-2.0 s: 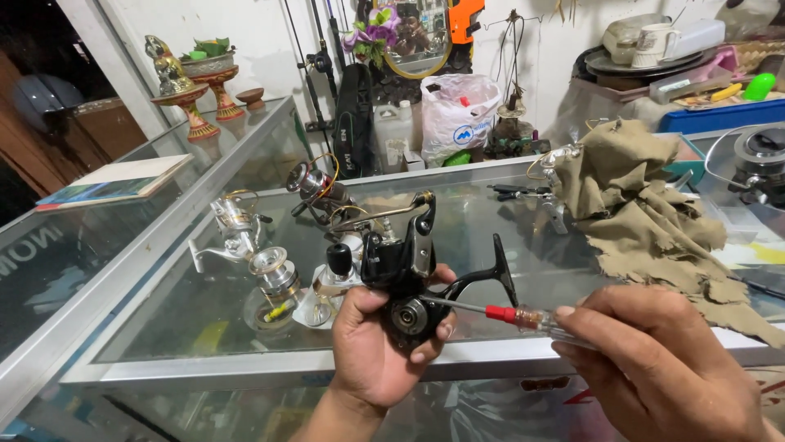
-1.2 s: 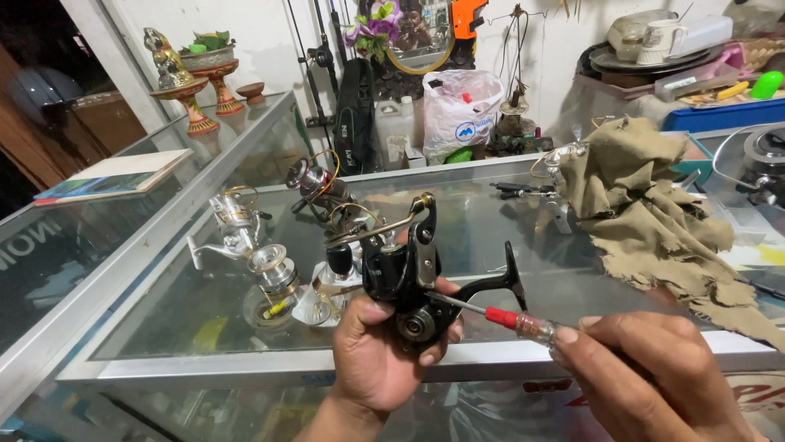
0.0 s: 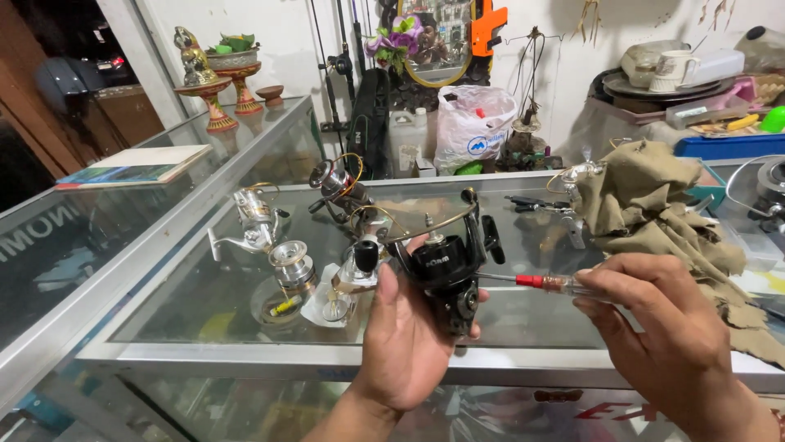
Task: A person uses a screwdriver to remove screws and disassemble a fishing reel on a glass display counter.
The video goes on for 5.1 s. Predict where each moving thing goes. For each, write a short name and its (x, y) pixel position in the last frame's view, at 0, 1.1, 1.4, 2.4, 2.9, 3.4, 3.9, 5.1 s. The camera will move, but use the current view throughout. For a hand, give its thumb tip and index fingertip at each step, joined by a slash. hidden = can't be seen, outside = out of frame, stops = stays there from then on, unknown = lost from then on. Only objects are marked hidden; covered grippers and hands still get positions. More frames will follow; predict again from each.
black spinning fishing reel: (446, 273) (437, 271) (435, 272) (434, 268) (449, 265) (464, 263) stops
screwdriver with clear and red handle: (547, 282) (546, 337) (545, 336) (509, 314) (523, 296) (533, 282) (541, 274) (545, 258)
left hand: (383, 269)/(428, 237) (385, 258)/(455, 258) (390, 258)/(454, 257) (401, 257)/(456, 265) (416, 258)/(469, 263) (428, 258)/(479, 258) (432, 258)/(476, 255) (433, 259)/(464, 256)
right hand: (584, 299)/(588, 272) (599, 350)/(593, 319) (599, 347)/(583, 318) (534, 332)/(548, 297) (528, 277)/(519, 246) (622, 193)/(585, 239) (565, 207)/(558, 163) (589, 243)/(550, 233)

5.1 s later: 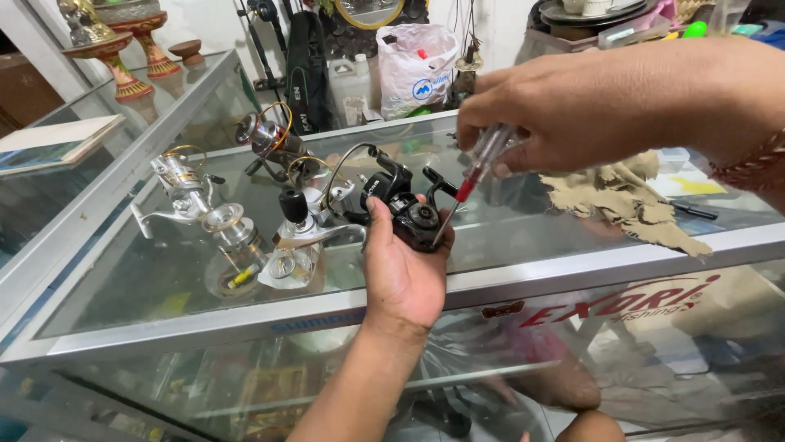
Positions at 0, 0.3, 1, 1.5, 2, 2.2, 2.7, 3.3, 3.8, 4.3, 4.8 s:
screwdriver with clear and red handle: (471, 180) (507, 227) (493, 254) (488, 255) (486, 255) (484, 257) (485, 257) (489, 255) (483, 259) (448, 258) (435, 254)
left hand: (370, 201)/(402, 195) (404, 190)/(399, 194) (415, 194)/(394, 189) (416, 195)/(388, 190) (413, 197)/(387, 193) (412, 198)/(386, 193) (410, 199)/(385, 194) (407, 203)/(380, 196) (414, 195)/(387, 191) (409, 200)/(379, 194) (408, 197)/(381, 193)
right hand: (509, 158)/(475, 154) (528, 235)/(513, 236) (502, 257)/(466, 255) (499, 259)/(469, 256) (493, 261)/(464, 253) (493, 262)/(466, 253) (495, 263)/(465, 254) (519, 262)/(466, 256) (487, 270)/(453, 257) (498, 266)/(451, 246) (495, 271)/(453, 260)

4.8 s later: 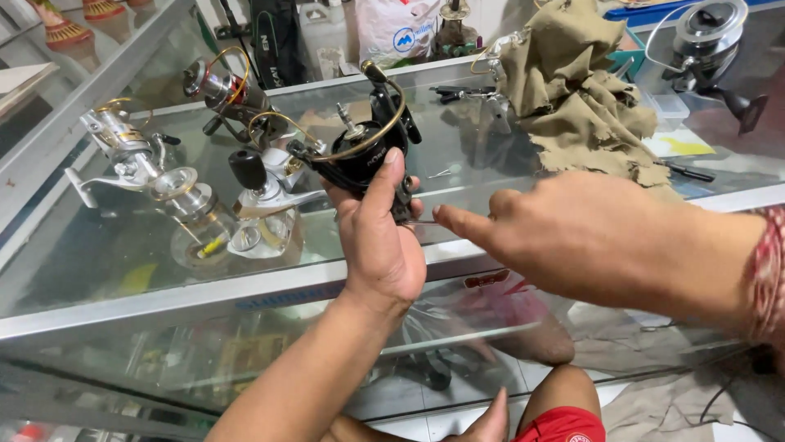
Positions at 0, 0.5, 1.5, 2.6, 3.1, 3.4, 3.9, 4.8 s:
black spinning fishing reel: (372, 163) (380, 164) (384, 169) (408, 186) (408, 291) (398, 310) (405, 320) (390, 299)
screwdriver with clear and red handle: (426, 222) (492, 241) (612, 167) (642, 159) (571, 254) (554, 260) (532, 253) (570, 286)
left hand: (394, 157)/(362, 152) (400, 160)/(378, 152) (368, 154)/(397, 155) (381, 183)/(431, 172) (368, 285)/(429, 253) (376, 319)/(414, 270) (365, 335)/(403, 276) (344, 320)/(368, 246)
right hand: (493, 241)/(445, 229) (497, 256)/(452, 243) (586, 210)/(556, 162) (599, 171)/(583, 141) (533, 281)/(503, 254) (517, 285)/(491, 268) (498, 270)/(466, 248) unknown

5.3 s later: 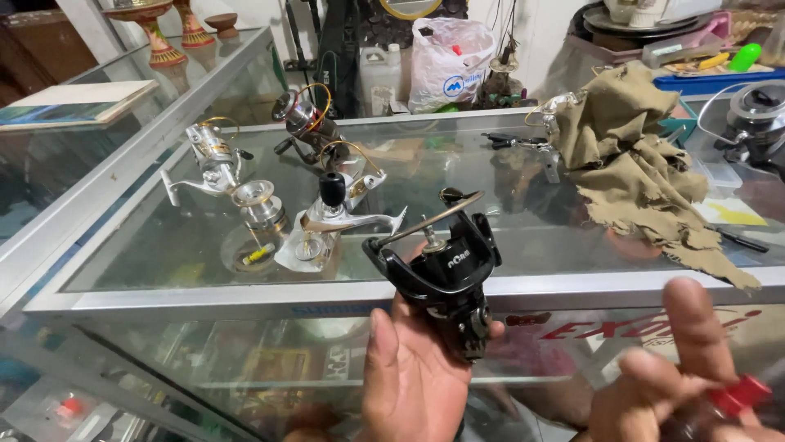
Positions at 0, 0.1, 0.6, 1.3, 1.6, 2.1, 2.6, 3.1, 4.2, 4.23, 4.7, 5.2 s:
black spinning fishing reel: (451, 282) (455, 285) (478, 270) (474, 253) (468, 258) (439, 285) (430, 348) (432, 346) (437, 348) (437, 348) (439, 354) (443, 349)
screwdriver with clear and red handle: (658, 354) (667, 361) (612, 393) (506, 421) (508, 416) (624, 379) (563, 377) (564, 383) (575, 387) (576, 388) (573, 391) outside
left hand: (379, 314)/(426, 251) (378, 320)/(426, 251) (403, 276)/(489, 250) (413, 249)/(495, 233) (412, 253)/(494, 238) (416, 298)/(458, 264) (402, 356)/(440, 303) (401, 350)/(456, 317) (421, 359)/(448, 318) (422, 359)/(449, 319) (430, 355)/(449, 328) (420, 367)/(427, 316)

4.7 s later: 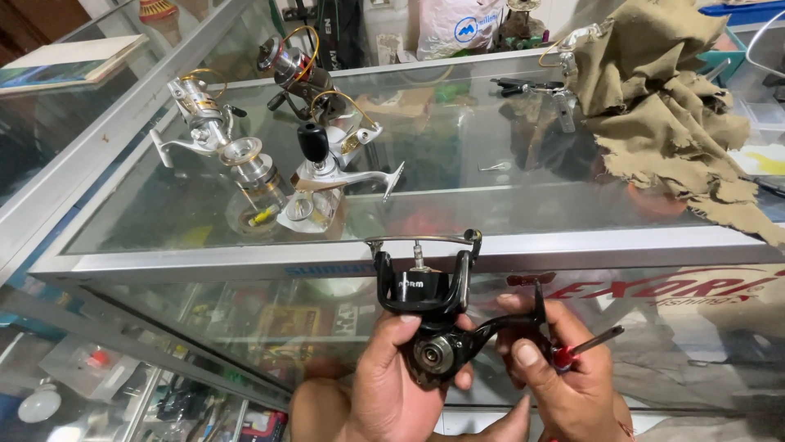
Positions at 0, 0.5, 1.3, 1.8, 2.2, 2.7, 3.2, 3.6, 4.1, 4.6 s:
black spinning fishing reel: (427, 318) (431, 313) (440, 328) (434, 319) (437, 326) (441, 322) (432, 318) (427, 320) (413, 326) (419, 331)
screwdriver with clear and red handle: (567, 357) (552, 429) (514, 420) (493, 416) (508, 401) (514, 416) (497, 414) (556, 432) (641, 393) (511, 346)
left hand: (417, 319)/(439, 291) (406, 331)/(416, 279) (438, 378)/(428, 291) (434, 361)/(410, 280) (437, 352)/(417, 291) (426, 336)/(425, 281) (411, 329)/(425, 286) (418, 335)/(423, 288) (407, 331)/(431, 307) (413, 336)/(446, 325)
right hand: (519, 346)/(506, 305) (516, 390)/(508, 348) (473, 391)/(469, 357) (468, 386)/(470, 353) (480, 378)/(492, 312) (484, 379)/(489, 334) (487, 401)/(467, 331) (519, 430)/(492, 348) (647, 414)/(632, 373) (537, 371)/(523, 341)

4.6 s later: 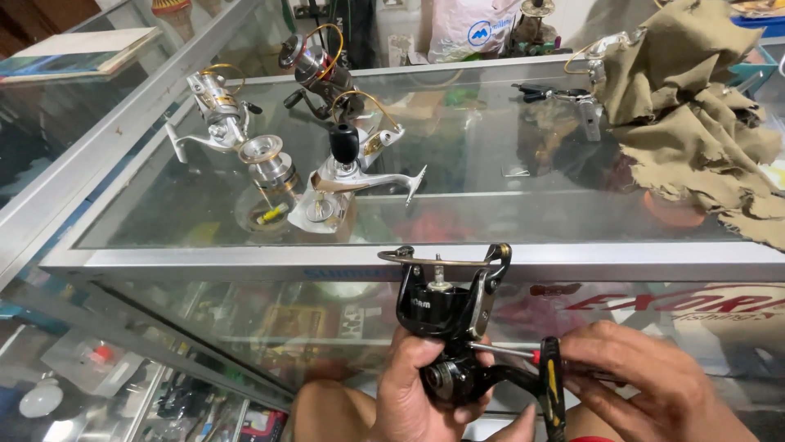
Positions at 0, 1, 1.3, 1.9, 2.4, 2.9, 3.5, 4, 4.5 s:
black spinning fishing reel: (445, 338) (441, 326) (442, 332) (461, 334) (477, 336) (472, 329) (467, 288) (465, 267) (456, 257)
screwdriver with clear and red handle: (543, 357) (546, 341) (540, 355) (541, 373) (536, 369) (534, 367) (562, 363) (550, 387) (555, 389)
left hand: (439, 343)/(472, 333) (428, 330)/(439, 287) (425, 337)/(429, 286) (435, 336)/(437, 281) (419, 338)/(436, 293) (408, 329)/(447, 289) (393, 299)/(458, 262) (388, 276)/(463, 244) (380, 267)/(454, 230)
right hand: (570, 384)/(556, 352) (554, 354)/(567, 356) (554, 359)/(555, 355) (545, 389)/(553, 362) (539, 389)/(540, 363) (538, 387)/(540, 360) (567, 384)/(564, 352) (557, 409)/(566, 381) (558, 399)/(565, 378)

